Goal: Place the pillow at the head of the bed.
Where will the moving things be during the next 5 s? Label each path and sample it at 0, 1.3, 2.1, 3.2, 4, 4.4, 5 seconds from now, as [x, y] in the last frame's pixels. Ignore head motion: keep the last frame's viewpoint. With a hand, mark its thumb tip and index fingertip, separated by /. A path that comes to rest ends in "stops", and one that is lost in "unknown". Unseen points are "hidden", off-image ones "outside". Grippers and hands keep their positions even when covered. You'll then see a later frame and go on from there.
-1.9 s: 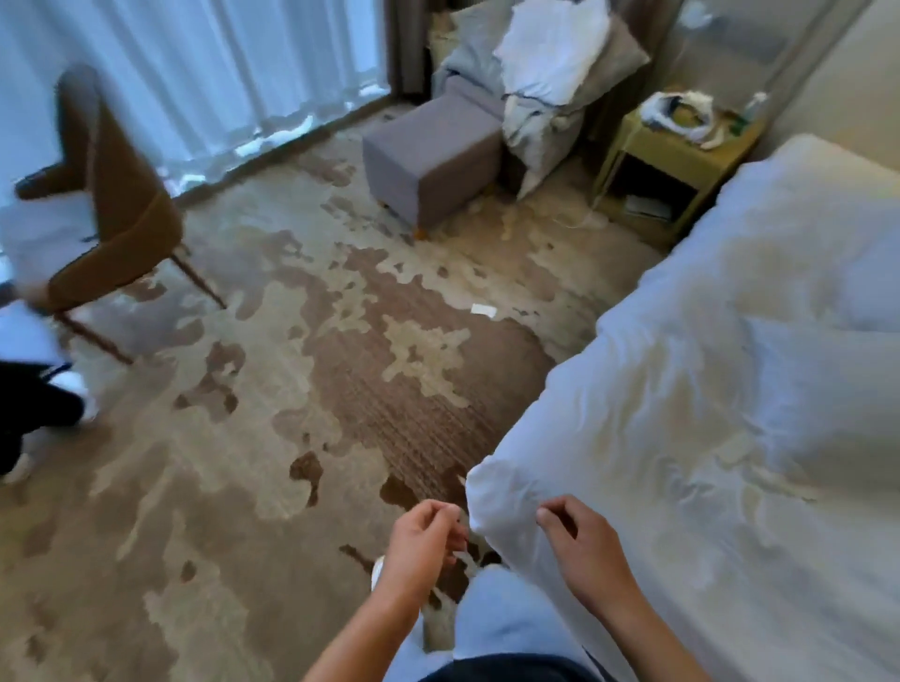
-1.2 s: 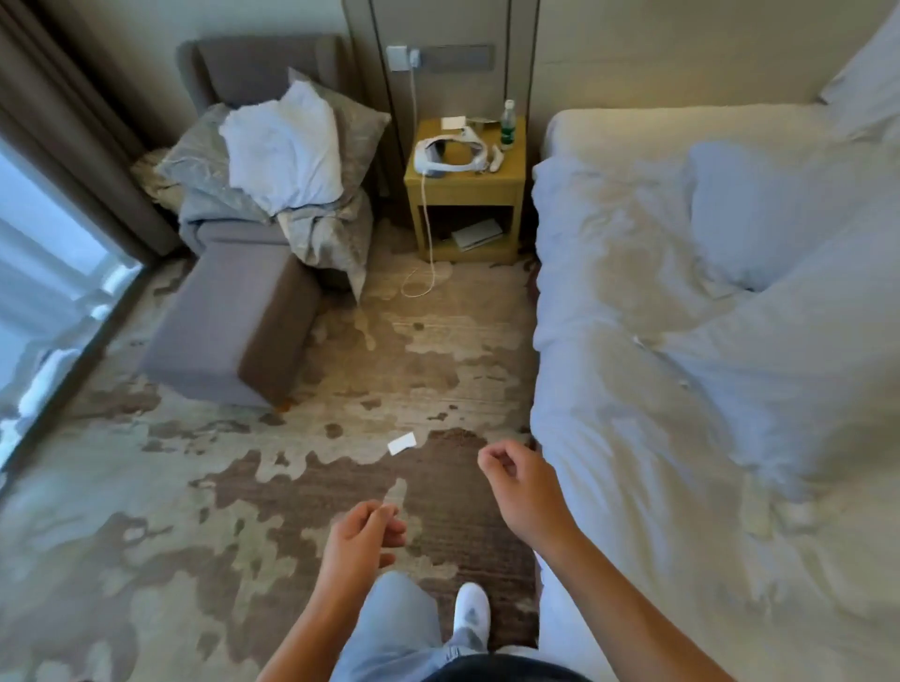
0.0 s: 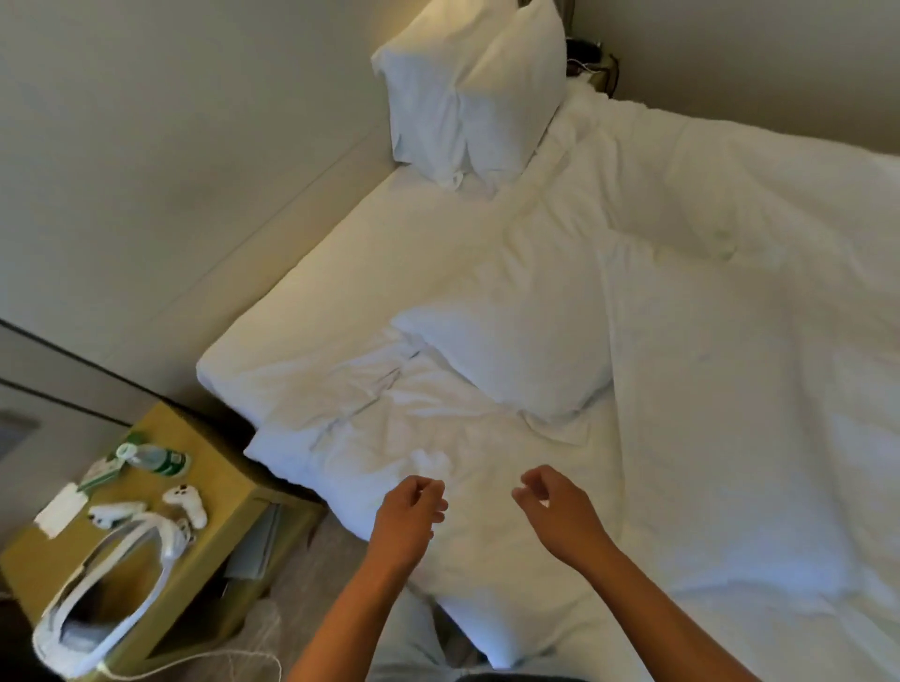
large white pillow: [523, 321] [557, 266] [472, 275] [316, 317] [521, 478] [541, 489] [532, 476]
left hand: [439, 488]/[445, 496] [484, 272]/[462, 279] [497, 210]/[493, 191] [263, 189]/[284, 150] [486, 359]/[477, 345] [529, 385]/[508, 358] [504, 337]/[480, 328]
right hand: [515, 491]/[521, 486] [492, 327]/[536, 299] [550, 259]/[630, 218] [318, 217]/[355, 248] [592, 464]/[642, 471] [602, 458]/[644, 442] [645, 424]/[694, 463]

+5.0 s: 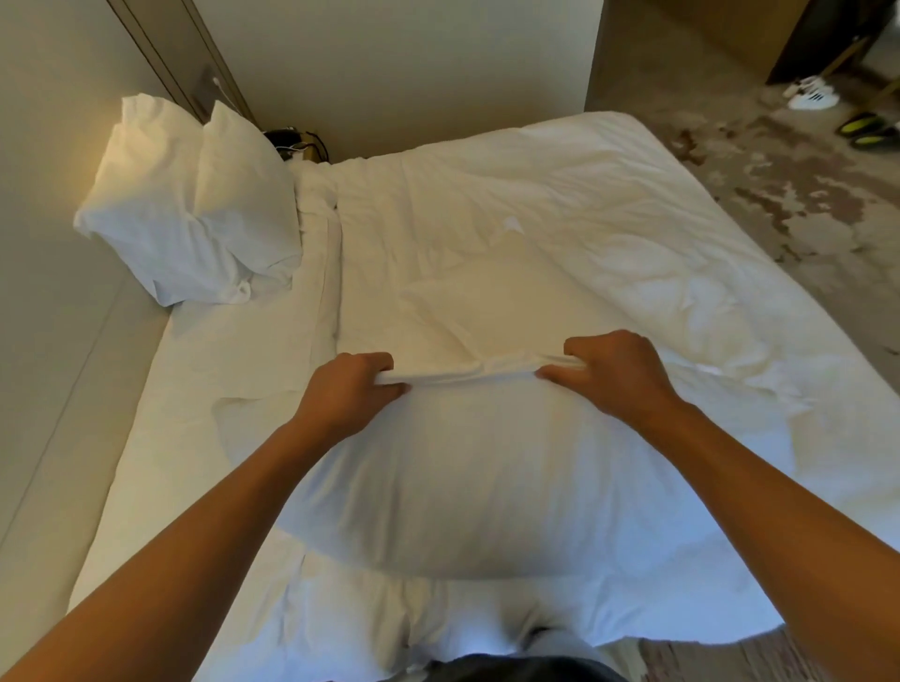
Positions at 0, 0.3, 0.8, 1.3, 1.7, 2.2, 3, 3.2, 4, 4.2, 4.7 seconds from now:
large white pillow: [499, 471] [488, 439] [488, 451] [489, 455] [487, 446] [503, 441] [467, 387] [407, 376] [148, 462] [140, 463] [154, 437]
left hand: [404, 384]/[381, 391] [396, 380]/[372, 392] [381, 369]/[376, 382] [386, 384]/[380, 401] [365, 367]/[345, 398] [367, 396]/[356, 418] [291, 311]/[294, 342] [189, 302]/[197, 337] [4, 483]/[21, 496] [22, 474]/[38, 480] [30, 455]/[50, 454]
right hand: [542, 370]/[586, 372] [536, 354]/[571, 362] [577, 357]/[591, 365] [577, 358]/[599, 374] [588, 347]/[601, 360] [594, 332]/[612, 344] [526, 241]/[520, 252] [457, 202]/[452, 220] [231, 350]/[242, 356] [223, 358]/[236, 347] [229, 329]/[241, 336]

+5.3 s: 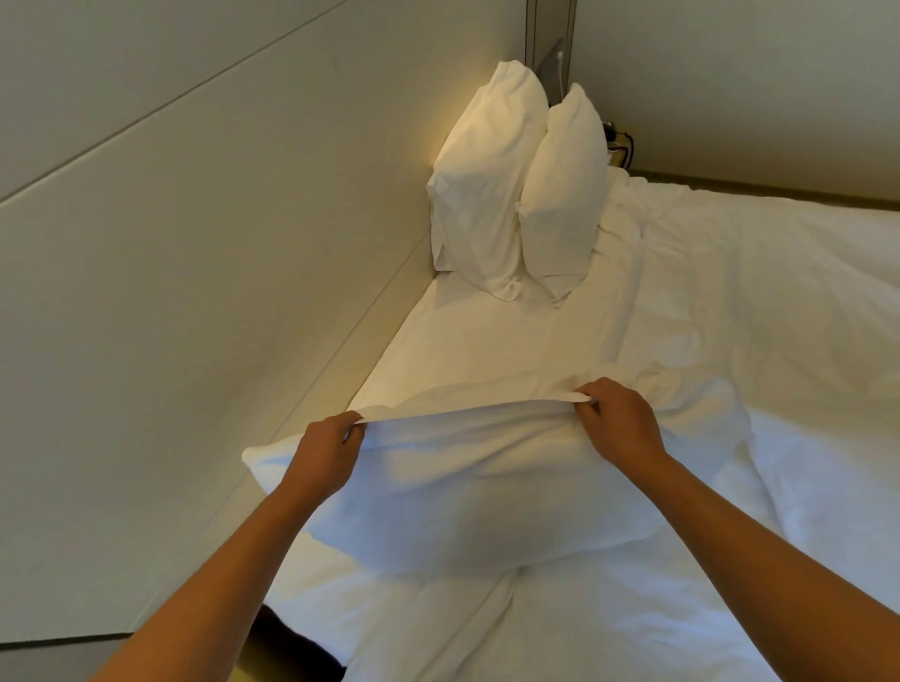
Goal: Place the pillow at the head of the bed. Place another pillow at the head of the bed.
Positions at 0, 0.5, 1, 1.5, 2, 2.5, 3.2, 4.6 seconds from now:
large white pillow: [485, 471] [425, 434] [324, 376] [369, 356] [363, 349] [323, 328] [319, 325] hidden
left hand: [356, 422]/[365, 428] [304, 359]/[310, 382] [204, 355]/[220, 375] [271, 346]/[282, 363] [276, 335]/[285, 352] [243, 318]/[254, 331] [327, 385]/[320, 365] outside
right hand: [581, 397]/[578, 395] [548, 302]/[542, 306] [440, 243]/[436, 244] [433, 228]/[433, 235] [427, 242]/[429, 249] [369, 221]/[372, 217] [381, 364]/[392, 347] outside

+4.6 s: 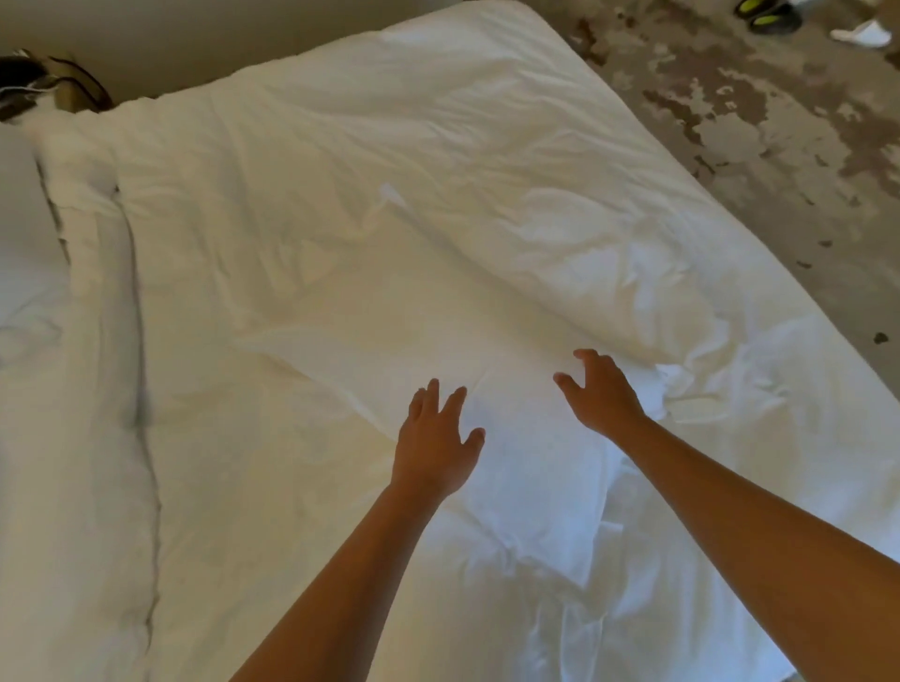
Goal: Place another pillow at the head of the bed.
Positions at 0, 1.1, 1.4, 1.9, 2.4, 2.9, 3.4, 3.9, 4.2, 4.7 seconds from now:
white pillow: [471, 373] [432, 403] [344, 506] outside outside outside outside outside outside outside
left hand: [479, 426]/[459, 382] [396, 486]/[375, 454] [289, 566]/[260, 500] outside outside outside outside outside outside outside
right hand: [558, 375]/[577, 357] [468, 387]/[506, 377] [368, 510]/[398, 518] outside outside outside outside outside outside outside

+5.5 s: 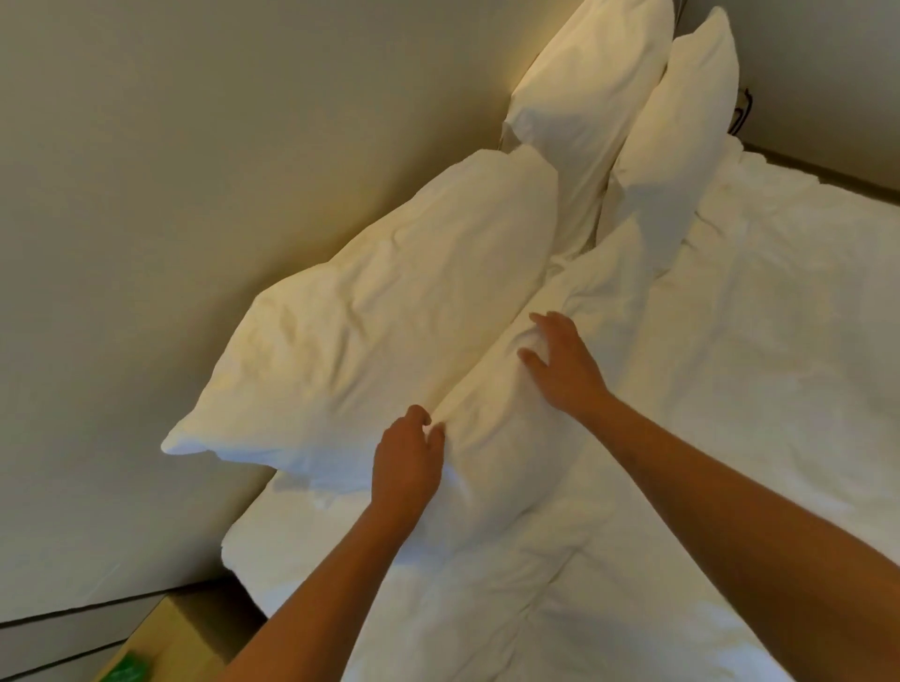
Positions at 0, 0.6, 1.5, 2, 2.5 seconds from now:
white pillow: [506, 401] [529, 403] [482, 344] [476, 359] [484, 372]
left hand: [438, 424]/[429, 427] [527, 508]/[518, 450] [441, 416]/[438, 370] [439, 459]/[429, 400] [431, 497]/[416, 437]
right hand: [523, 350]/[534, 320] [551, 419]/[592, 409] [483, 341]/[549, 334] [460, 350]/[493, 314] [499, 425]/[514, 389]

